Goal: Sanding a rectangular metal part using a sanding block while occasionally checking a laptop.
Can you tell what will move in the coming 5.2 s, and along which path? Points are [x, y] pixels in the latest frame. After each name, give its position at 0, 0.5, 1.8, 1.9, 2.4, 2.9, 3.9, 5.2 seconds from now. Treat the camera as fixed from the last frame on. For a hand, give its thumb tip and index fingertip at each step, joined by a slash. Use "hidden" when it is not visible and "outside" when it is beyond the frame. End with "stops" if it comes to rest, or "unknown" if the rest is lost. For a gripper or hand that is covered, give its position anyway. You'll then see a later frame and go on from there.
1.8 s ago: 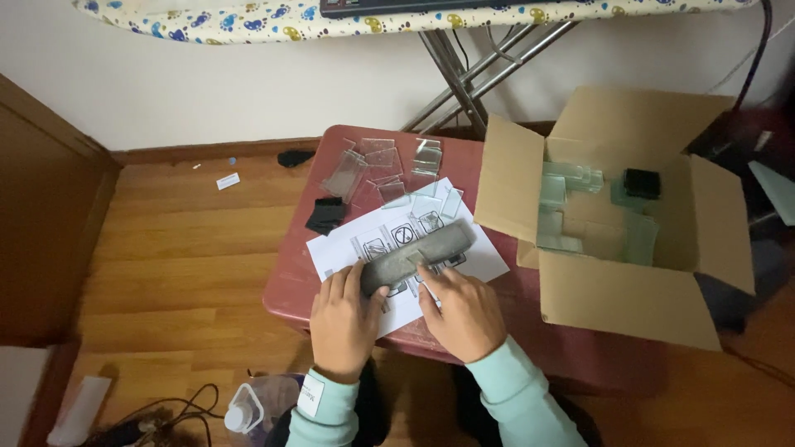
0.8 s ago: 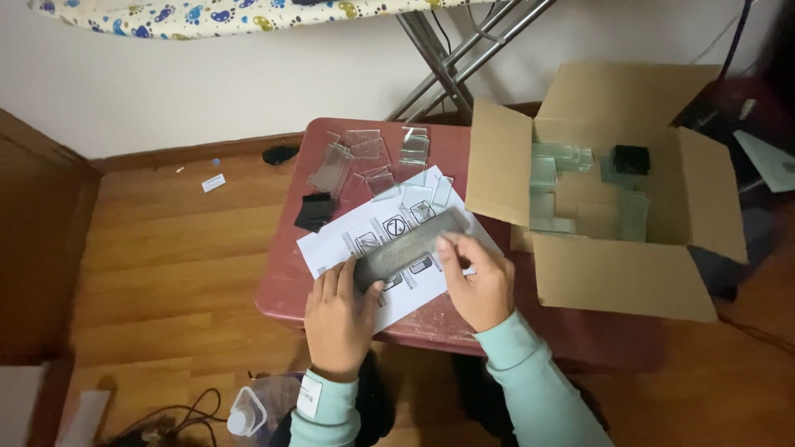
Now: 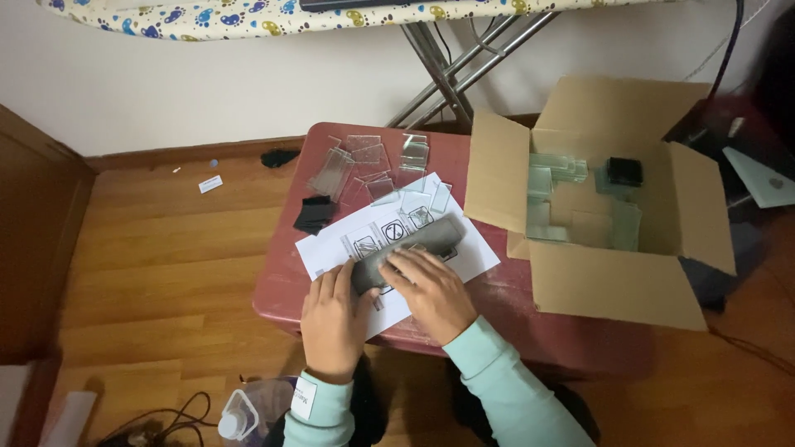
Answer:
right hand: [400, 281]/[383, 261] [402, 278]/[388, 260] [410, 273]/[395, 256] [407, 275]/[392, 259] [414, 271]/[396, 254] [407, 274]/[395, 258] [411, 268]/[390, 260] [413, 267]/[394, 259]

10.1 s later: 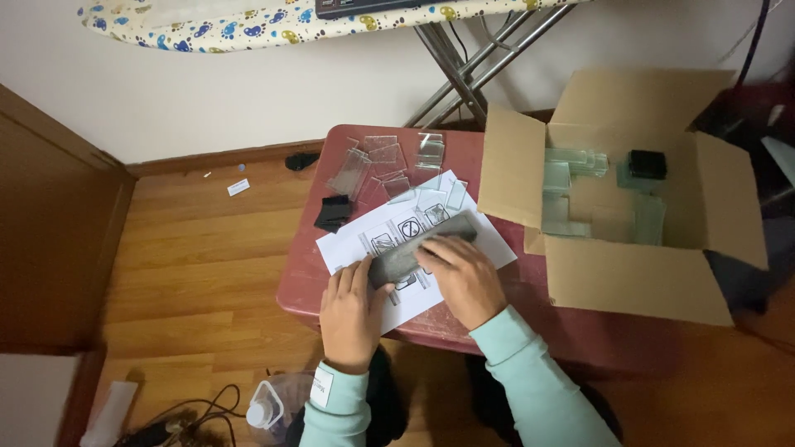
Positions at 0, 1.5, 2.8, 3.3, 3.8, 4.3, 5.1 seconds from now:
small clear glass plate: [426, 250] [439, 245] hidden [459, 224] stops
left hand: [391, 287]/[369, 255] [396, 287]/[372, 258] outside outside outside outside outside
right hand: [428, 266]/[416, 252] [440, 248]/[427, 244] [465, 377]/[445, 361] [492, 439]/[477, 428] outside outside outside

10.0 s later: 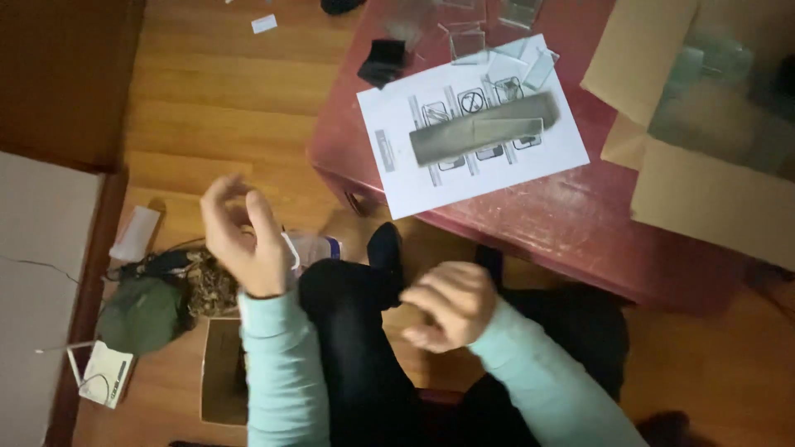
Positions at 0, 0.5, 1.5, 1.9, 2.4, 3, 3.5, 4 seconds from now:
large clear plastic water bottle: [304, 253] [299, 262] [212, 283] [397, 370] outside outside outside [614, 440]
white bottle cap: hidden hidden [136, 435] outside outside outside outside outside
left hand: [257, 189]/[238, 173] [283, 272]/[268, 246] [186, 385]/[120, 377] outside outside outside outside outside
right hand: [409, 331]/[403, 298] [394, 293]/[418, 298] [405, 341]/[410, 332] outside outside outside outside outside

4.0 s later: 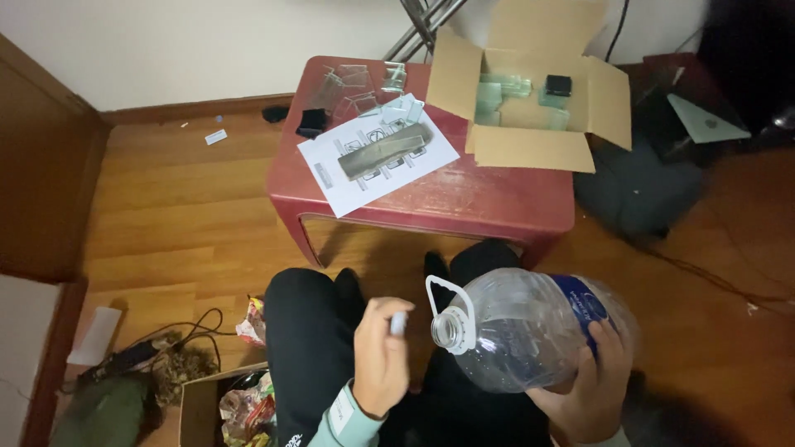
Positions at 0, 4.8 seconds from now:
cardboard box of glass pieces: [528, 99] [552, 88]
left hand: [399, 328]/[413, 307] [491, 138]/[482, 134]

